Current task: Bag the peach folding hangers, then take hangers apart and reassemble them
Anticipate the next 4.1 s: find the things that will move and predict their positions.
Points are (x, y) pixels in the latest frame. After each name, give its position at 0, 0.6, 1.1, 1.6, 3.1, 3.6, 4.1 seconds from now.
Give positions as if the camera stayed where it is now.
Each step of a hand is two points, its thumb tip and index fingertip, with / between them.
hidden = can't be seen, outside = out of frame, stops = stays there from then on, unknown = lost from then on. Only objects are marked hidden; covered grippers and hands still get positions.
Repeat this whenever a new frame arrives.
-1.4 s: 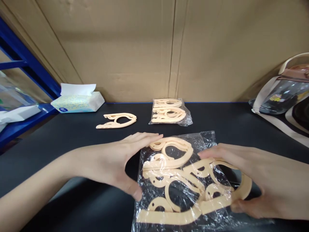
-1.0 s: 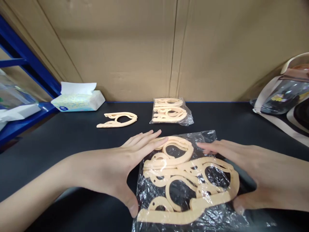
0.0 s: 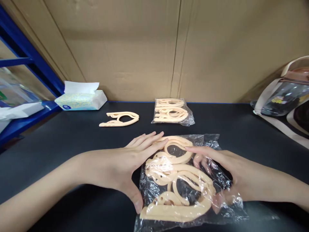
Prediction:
peach folding hanger: (120, 119) (120, 119) (120, 119) (120, 119) (192, 151) (195, 146) (197, 154)
clear plastic hanger bag: (183, 182) (182, 181) (182, 181) (181, 178) (190, 183) stops
left hand: (146, 214)/(169, 141) (136, 224)/(168, 142) (141, 221)/(170, 143) (129, 143)/(140, 108) (175, 168)/(178, 128) (171, 164)/(173, 128) (177, 180)/(174, 133)
right hand: (211, 208)/(183, 151) (206, 208)/(182, 156) (205, 201)/(185, 159) (206, 194)/(186, 155) (214, 146)/(219, 163) (209, 145)/(203, 138) (209, 148)/(201, 144)

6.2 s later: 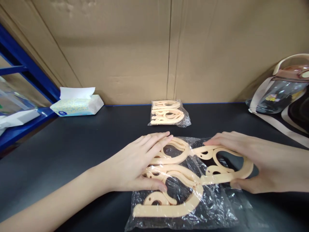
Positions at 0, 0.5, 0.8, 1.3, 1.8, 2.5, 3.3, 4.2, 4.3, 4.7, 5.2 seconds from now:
peach folding hanger: (222, 165) (210, 167) (199, 166) (183, 165) (173, 165) (172, 168) (166, 159) (177, 161) (177, 161) hidden hidden
clear plastic hanger bag: (181, 182) (181, 182) (181, 181) (180, 181) (180, 182) (180, 182) (189, 177) (183, 167) (181, 166) (166, 175) (161, 173)
left hand: (167, 188)/(173, 138) (166, 188)/(174, 138) (167, 188)/(174, 140) (170, 193)/(181, 148) (171, 193)/(182, 149) (177, 203)/(185, 155) outside/(213, 169) (259, 226)/(245, 221) (240, 227)/(232, 220) (192, 227)/(195, 219) (174, 214)/(183, 221)
right hand: (231, 178)/(205, 149) (220, 183)/(202, 156) unknown

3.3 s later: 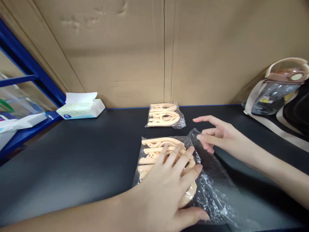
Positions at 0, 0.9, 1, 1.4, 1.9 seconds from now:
peach folding hanger: (159, 158) (168, 159) (168, 159) hidden hidden
clear plastic hanger bag: (179, 174) (173, 164) (171, 163) (157, 171) (153, 169)
left hand: (218, 227)/(202, 167) (234, 215)/(226, 213) (218, 216)/(214, 212) (176, 215)/(182, 211) (161, 205)/(169, 211)
right hand: (197, 134)/(192, 122) (199, 130)/(189, 131) (198, 134)/(187, 129) (187, 165)/(175, 143) (176, 178)/(159, 154)

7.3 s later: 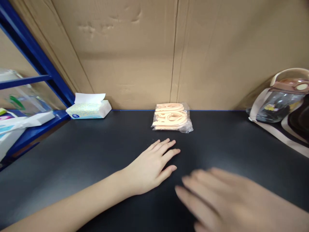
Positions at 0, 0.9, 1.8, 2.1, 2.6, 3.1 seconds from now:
clear plastic hanger bag: (172, 116) (172, 116) (172, 116) (172, 116) (172, 113) (179, 95)
left hand: (176, 167)/(178, 150) (172, 162)/(174, 143) (172, 161)/(174, 143) (172, 162)/(175, 144) (160, 104)/(158, 104) (161, 99)/(161, 95)

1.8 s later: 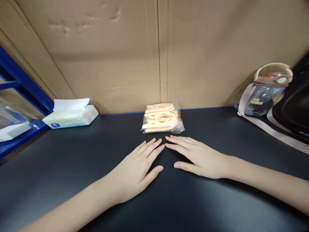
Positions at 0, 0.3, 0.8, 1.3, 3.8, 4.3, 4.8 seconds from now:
clear plastic hanger bag: (162, 115) (162, 115) (161, 115) (164, 95) hidden (228, 115) (228, 115)
clear plastic hanger bag: (162, 127) (162, 127) (162, 127) (162, 127) (163, 120) (170, 117) (178, 144)
left hand: (162, 167)/(165, 147) (162, 169)/(166, 147) (149, 106)/(147, 106) (147, 101)/(146, 97) (154, 113)/(150, 110) (166, 102)/(165, 104) unknown

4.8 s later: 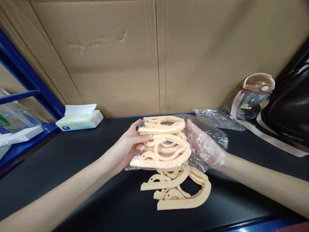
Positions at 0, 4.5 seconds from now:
clear plastic hanger bag: (174, 143) (210, 116)
right hand: (184, 121)/(173, 128) (219, 131)/(206, 126)

